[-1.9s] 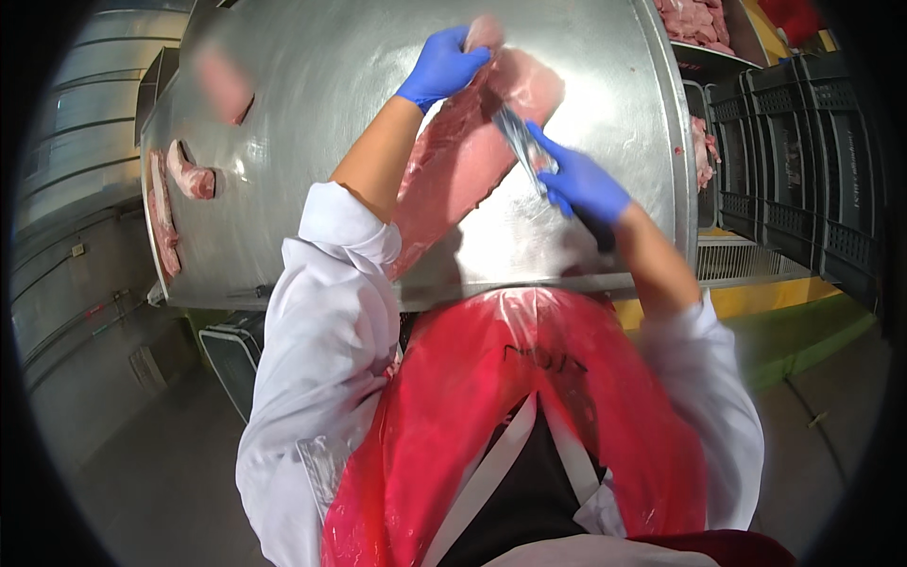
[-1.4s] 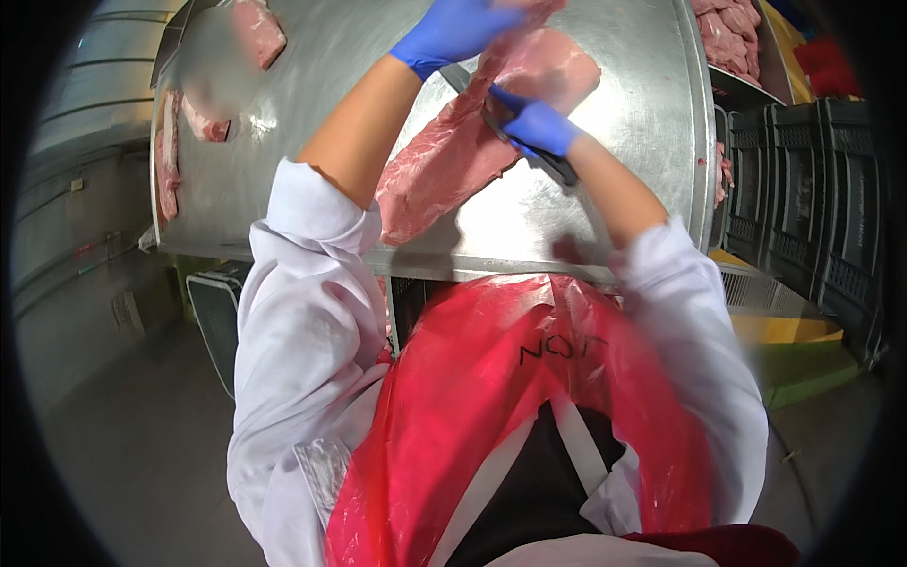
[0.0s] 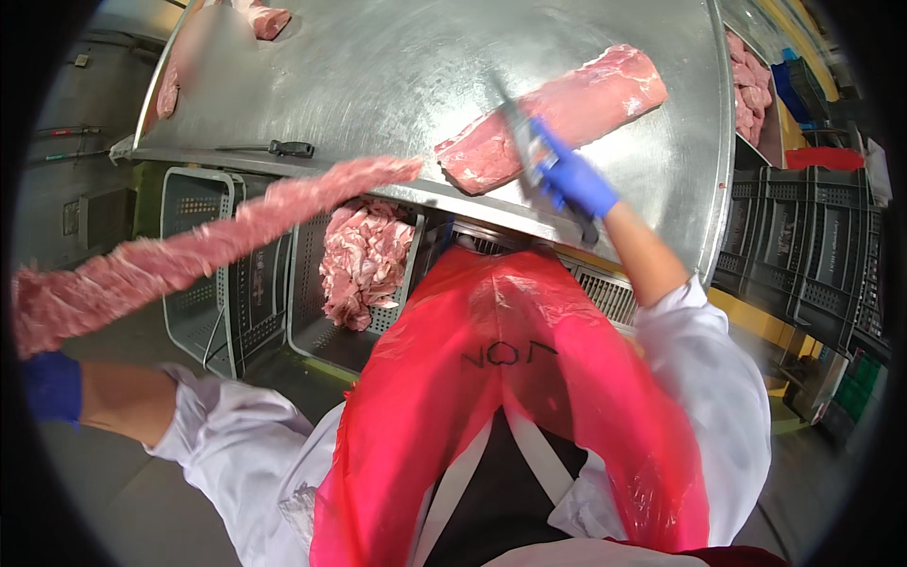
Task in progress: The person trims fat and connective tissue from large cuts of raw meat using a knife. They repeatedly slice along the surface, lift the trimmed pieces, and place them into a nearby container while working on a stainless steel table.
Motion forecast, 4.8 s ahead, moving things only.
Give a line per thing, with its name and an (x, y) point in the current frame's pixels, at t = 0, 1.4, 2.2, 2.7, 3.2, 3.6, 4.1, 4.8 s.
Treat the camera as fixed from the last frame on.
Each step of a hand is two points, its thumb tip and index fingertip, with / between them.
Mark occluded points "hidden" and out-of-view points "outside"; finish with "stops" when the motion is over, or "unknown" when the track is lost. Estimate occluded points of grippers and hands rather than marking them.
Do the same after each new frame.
black-handled butcher knife: (531, 153) (627, 97) (634, 117) (608, 79) (632, 121) (625, 129) (599, 139) (551, 154)
thin ragged meat strip: hidden hidden hidden (590, 61) (582, 70) (576, 67) (572, 54) (538, 36)
right hand: (538, 159)/(537, 125) (618, 102)/(626, 78) (635, 122)/(644, 98) (618, 86)/(602, 56) (645, 127)/(619, 90) (640, 140)/(613, 106) (610, 148)/(585, 108) (558, 156)/(537, 128)

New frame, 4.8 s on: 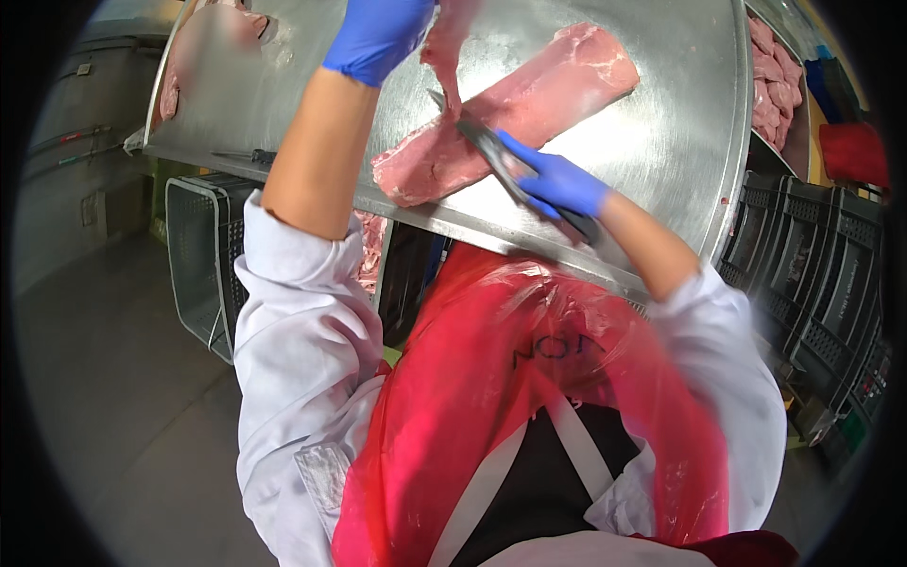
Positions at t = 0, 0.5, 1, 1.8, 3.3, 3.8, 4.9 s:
large pork loin: (513, 116) (513, 116) (513, 116) (552, 86) (616, 101) (601, 60) (586, 73)
black-handled butcher knife: (507, 164) (433, 166) (417, 259) (643, 189) (605, 154) (614, 172) (614, 94)
thin ragged meat strip: (446, 50) (344, 140) (166, 253) hidden hidden hidden hidden
left hand: outside (157, 44)/(163, 10) unknown
right hand: (512, 168)/(495, 134) (423, 158)/(421, 128) (429, 253)/(401, 220) (636, 206)/(660, 172) (617, 140)/(646, 122) (600, 206)/(631, 174) (614, 85)/(643, 72)

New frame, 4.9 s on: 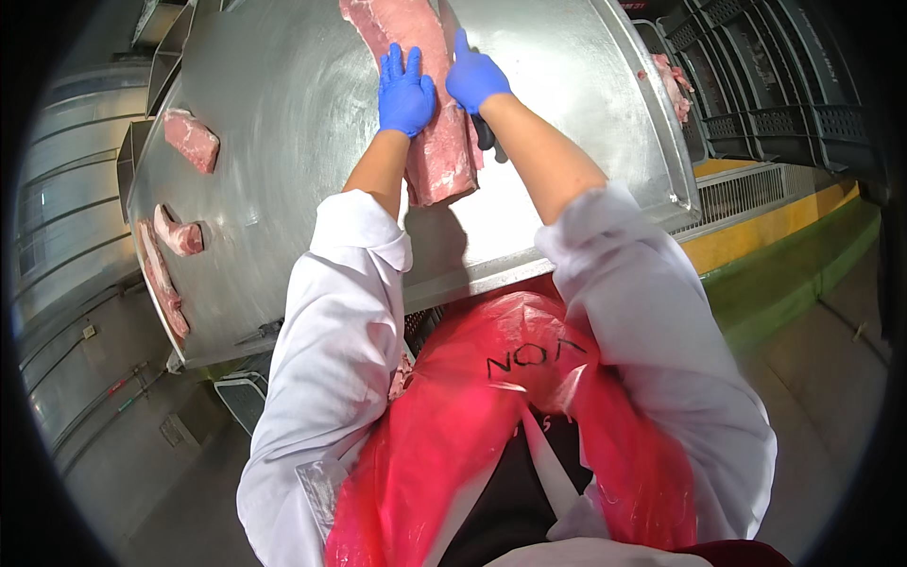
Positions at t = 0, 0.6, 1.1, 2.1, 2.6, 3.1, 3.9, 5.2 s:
large pork loin: (425, 85) (394, 90) (381, 96) (366, 78) (357, 72) (417, 152) (447, 123) (447, 123)
black-handled butcher knife: (465, 78) (504, 162) (486, 236) (602, 151) (667, 169) (676, 165) (573, 91) (329, 340)
black-handled honing steel: (262, 332) (262, 332) (262, 332) (262, 332) (262, 332) (262, 332) (262, 332) (298, 347)
left hand: (427, 76)/(413, 47) (393, 86)/(378, 61) (380, 85)/(367, 62) (365, 237)/(335, 237) (362, 118)/(367, 113) (419, 215)/(430, 213) (292, 272)/(280, 291) (365, 343)/(379, 347)
right hand: (456, 71)/(470, 35) (514, 200)/(516, 148) (507, 260)/(488, 209) (633, 185)/(617, 130) (684, 205)/(681, 158) (689, 200)/(690, 154) (577, 116)/(580, 65) (362, 332)/(329, 319)

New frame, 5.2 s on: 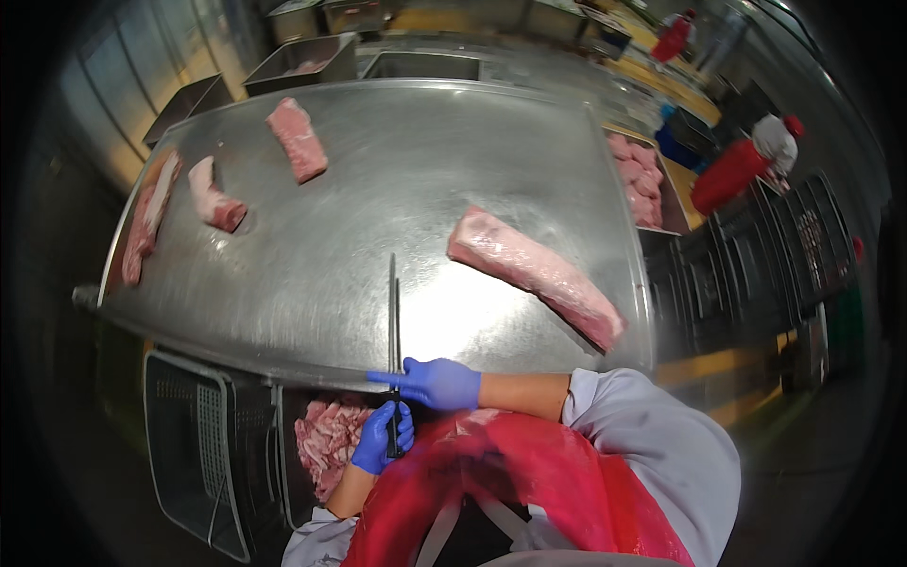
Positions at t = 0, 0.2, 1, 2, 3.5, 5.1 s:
large pork loin: (539, 272) (539, 272) (539, 272) (559, 273) (571, 279) (572, 258)
black-handled butcher knife: (371, 380) (557, 310) (538, 385) (654, 312) (605, 320) (492, 295)
black-handled honing steel: (393, 354) (360, 333) (432, 355) (341, 279) stops
left hand: (391, 403)/(405, 412) (367, 417)/(370, 420) (427, 361)/(421, 351) (612, 288)/(609, 285) (616, 228)/(614, 230) unknown
right hand: (413, 386)/(386, 361) (549, 328)/(538, 305) (550, 401)/(546, 415) (648, 321)/(642, 323) (612, 335)/(605, 307) (491, 297)/(505, 269)

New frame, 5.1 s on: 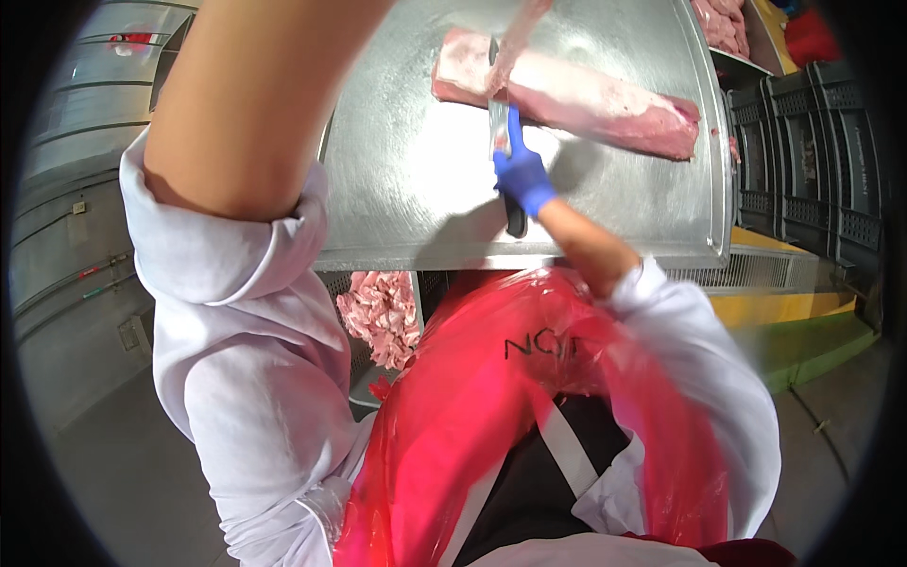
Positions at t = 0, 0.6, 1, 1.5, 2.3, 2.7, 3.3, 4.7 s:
black-handled butcher knife: (502, 135) (458, 119) (419, 170) (619, 249) (571, 144) (588, 125) (590, 178) (652, 156)
long fatty meat strip: hidden outside outside (452, 180) (474, 190) (498, 231) (530, 231) (429, 220)
right hand: (500, 138)/(517, 99) (454, 127)/(470, 97) (426, 180)/(421, 141) (650, 266)/(629, 240) (584, 162)/(580, 146) (596, 147)/(591, 136) (589, 187)/(587, 179) (647, 156)/(639, 127)

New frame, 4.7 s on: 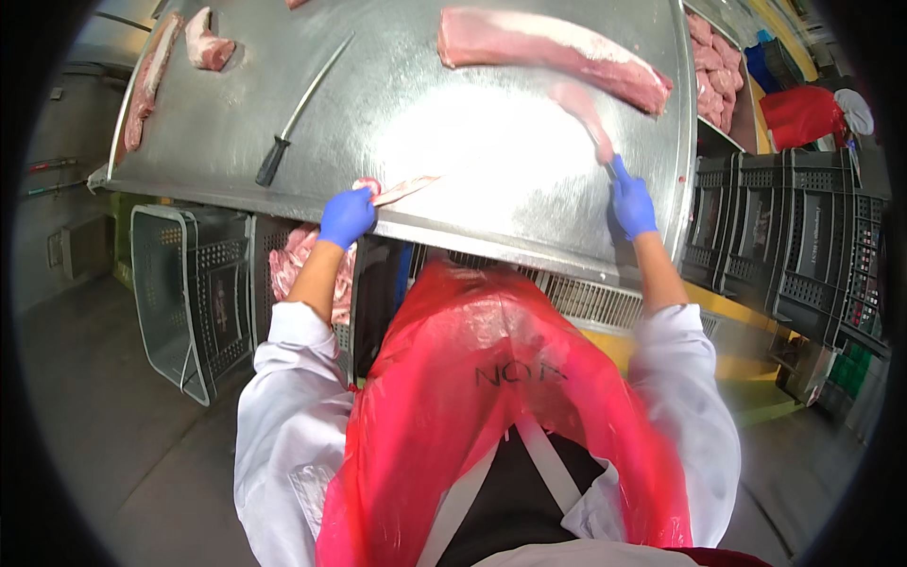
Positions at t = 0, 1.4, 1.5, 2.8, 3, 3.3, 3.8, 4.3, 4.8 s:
large pork loin: (556, 51) (556, 51) (556, 51) (540, 116) (566, 114) (579, 103) (579, 103) (565, 110) (558, 114)
black-handled butcher knife: (618, 184) (662, 206) (654, 184) (668, 146) (652, 141) (622, 92) (647, 204) (632, 117) (611, 109)
long fatty meat strip: (394, 190) (477, 193) (464, 188) hidden hidden hidden hidden hidden hidden
left hand: (375, 202)/(374, 200) (458, 176)/(445, 175) (444, 171)/(429, 172) (590, 98)/(582, 81) (607, 72)/(596, 66) (561, 37)/(553, 36) (528, 51)/(517, 47) (591, 84)/(580, 86) (593, 86)/(586, 87)
right hand: (613, 183)/(613, 157) (661, 212)/(653, 203) (654, 188)/(644, 181) (663, 146)/(661, 141) (650, 139)/(669, 121) (629, 98)/(622, 74) (664, 233)/(657, 195) (628, 125)/(643, 98) (610, 112)/(619, 88)

